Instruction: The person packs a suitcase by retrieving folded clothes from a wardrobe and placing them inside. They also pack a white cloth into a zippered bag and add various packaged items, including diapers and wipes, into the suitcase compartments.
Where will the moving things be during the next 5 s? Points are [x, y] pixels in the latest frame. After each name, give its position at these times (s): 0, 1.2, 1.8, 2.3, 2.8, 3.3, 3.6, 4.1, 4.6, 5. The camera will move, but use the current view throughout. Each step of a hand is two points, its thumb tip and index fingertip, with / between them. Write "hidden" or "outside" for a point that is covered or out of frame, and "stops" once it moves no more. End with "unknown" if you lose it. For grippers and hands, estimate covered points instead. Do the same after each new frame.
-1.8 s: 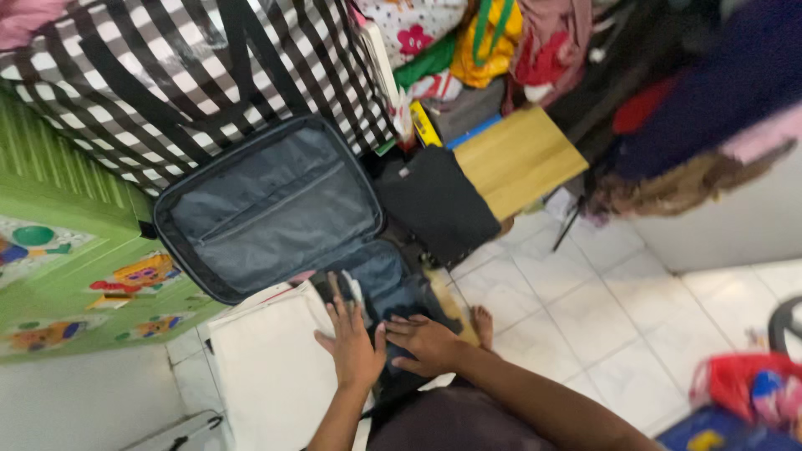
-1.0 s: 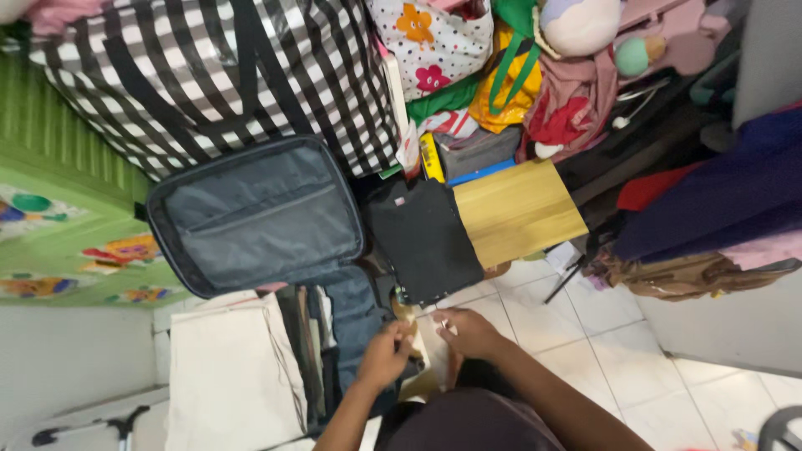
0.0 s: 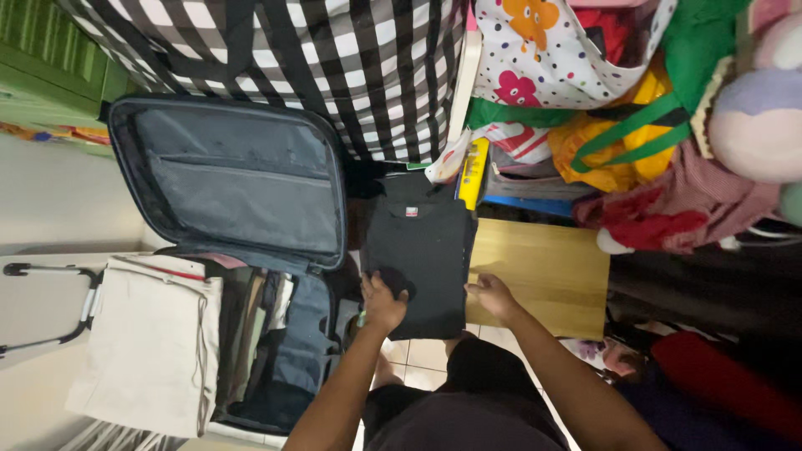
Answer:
stack of folded black T-shirts: [420, 266] [470, 273] [467, 271] [468, 264] [452, 267] [452, 267] [452, 267] [452, 267] hidden hidden
left hand: [405, 294]/[372, 273] [443, 297]/[412, 267] [434, 311]/[408, 286] [435, 303]/[406, 271] [401, 346]/[389, 329] outside outside outside outside outside
right hand: [465, 283]/[478, 275] [503, 280]/[517, 270] [488, 302]/[526, 251] [487, 303]/[498, 278] [441, 307]/[434, 286] [371, 432]/[351, 424] outside outside outside outside

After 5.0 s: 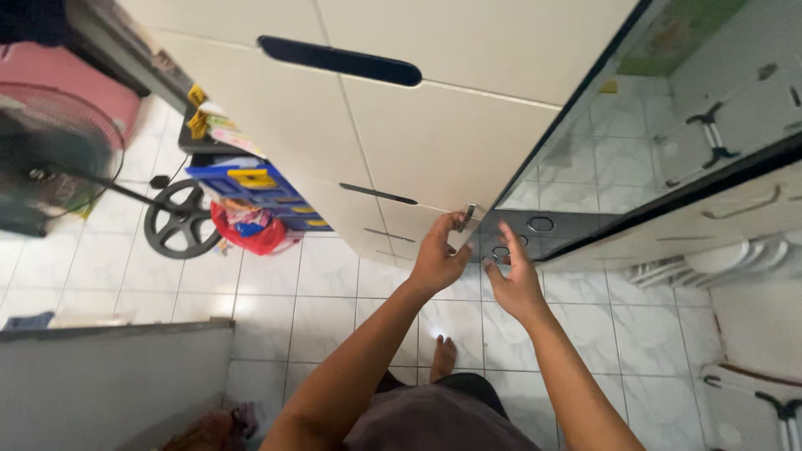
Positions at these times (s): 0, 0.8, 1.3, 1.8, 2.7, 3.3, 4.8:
cream wardrobe door with grey inner side: [376, 125] [217, 142] outside outside outside stops
stack of folded blue cartoon-print clothes: hidden [224, 9] [224, 9] [224, 9] [224, 9] [246, 88] [236, 49]
left hand: [471, 248]/[464, 217] [343, 300]/[304, 295] [169, 340]/[159, 338] [244, 328]/[251, 328] [299, 198]/[280, 167] [289, 98]/[277, 82] [290, 84]/[256, 65]
right hand: [485, 261]/[501, 221] [342, 320]/[334, 307] [320, 321]/[308, 308] [330, 277]/[321, 261] [396, 258]/[390, 237] [370, 257]/[360, 232] [356, 209]/[373, 140]

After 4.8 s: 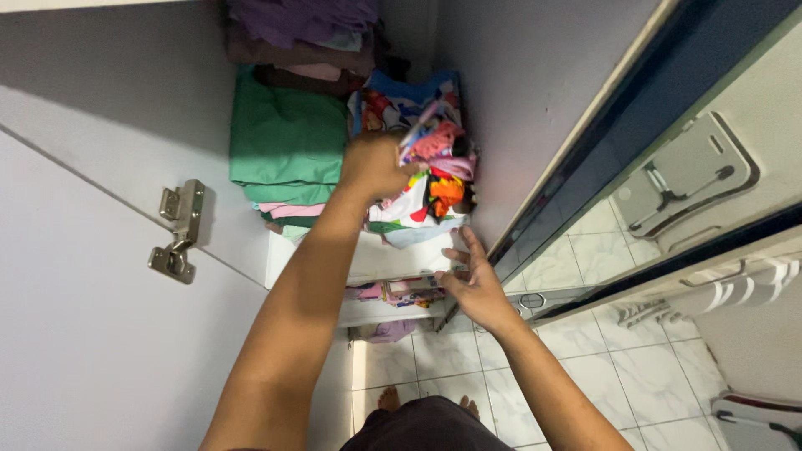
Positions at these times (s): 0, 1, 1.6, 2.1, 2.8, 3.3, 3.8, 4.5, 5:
stack of folded blue cartoon-print clothes: [416, 132] [410, 127] [410, 117] [410, 114] [397, 112] [417, 119] [426, 161] [454, 180] [431, 194]
left hand: [424, 168]/[403, 153] [416, 206]/[416, 136] [415, 172]/[414, 130] [413, 167]/[415, 123] [426, 204]/[408, 126] [412, 154]/[412, 118] [438, 234]/[442, 200] [421, 231]/[453, 235] [375, 175]/[406, 186]
right hand: [438, 276]/[464, 227] [426, 267]/[434, 217] [427, 284]/[420, 225] [435, 241]/[445, 208] [448, 194]/[447, 158] [451, 217]/[454, 185] [460, 191]/[452, 190] [486, 209]/[471, 208] [452, 241]/[458, 223]

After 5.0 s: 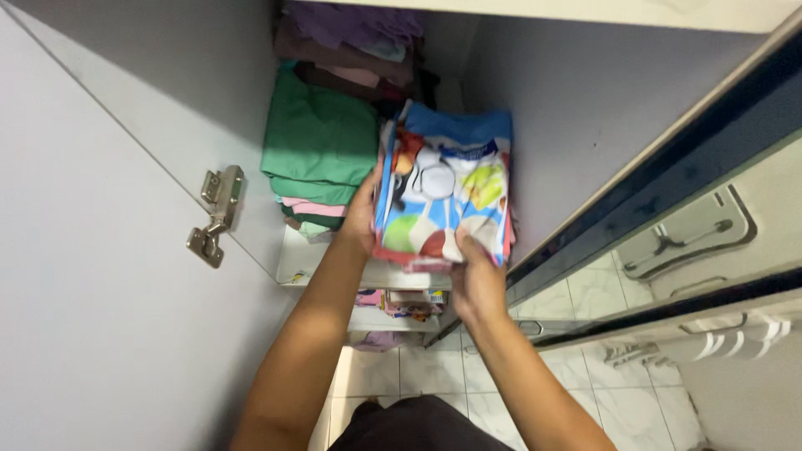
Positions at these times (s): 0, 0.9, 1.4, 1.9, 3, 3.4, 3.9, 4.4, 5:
stack of folded blue cartoon-print clothes: [445, 188] [427, 286] [433, 333] [513, 437] outside outside outside hidden hidden
left hand: [382, 167]/[411, 178] [377, 294]/[391, 269] [391, 354]/[407, 327] [463, 427]/[467, 418] outside outside outside outside outside
right hand: [461, 234]/[465, 216] [477, 286]/[467, 268] [457, 334]/[458, 320] outside/[531, 445] outside outside outside outside outside

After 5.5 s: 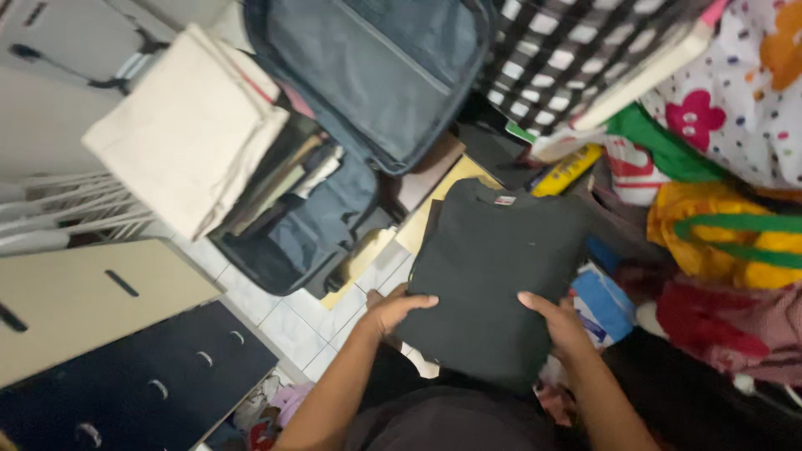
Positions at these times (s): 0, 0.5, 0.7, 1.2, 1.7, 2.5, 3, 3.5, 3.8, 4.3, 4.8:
stack of folded black T-shirts: [493, 286] [321, 282] [201, 297] outside outside outside outside outside outside outside outside
left hand: [433, 302]/[419, 290] [230, 318]/[272, 282] [120, 340]/[174, 304] outside outside outside outside unknown
right hand: [525, 297]/[531, 281] [383, 285]/[384, 242] [252, 299]/[258, 244] outside outside outside outside unknown

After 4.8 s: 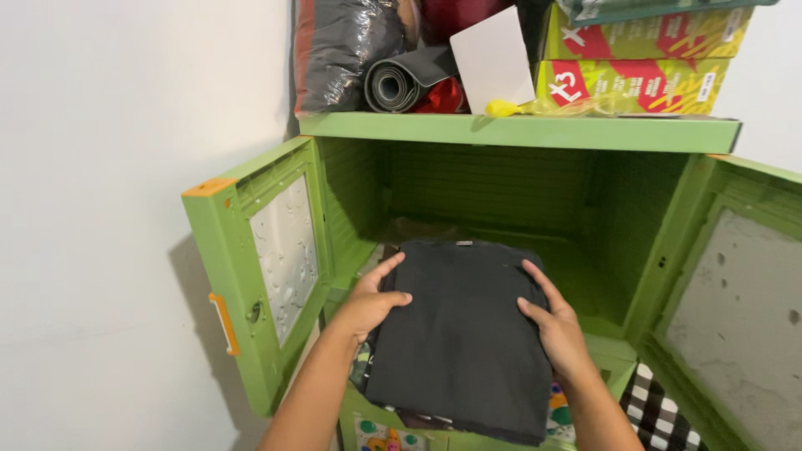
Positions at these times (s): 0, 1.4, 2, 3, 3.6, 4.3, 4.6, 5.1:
stack of folded black T-shirts: [461, 336] [468, 265] [489, 271] [513, 311] hidden hidden hidden hidden
left hand: [410, 298]/[407, 253] [456, 275]/[444, 245] [453, 290]/[461, 260] outside outside unknown
right hand: [520, 300]/[523, 265] [481, 265]/[499, 246] [476, 292]/[501, 258] outside unknown

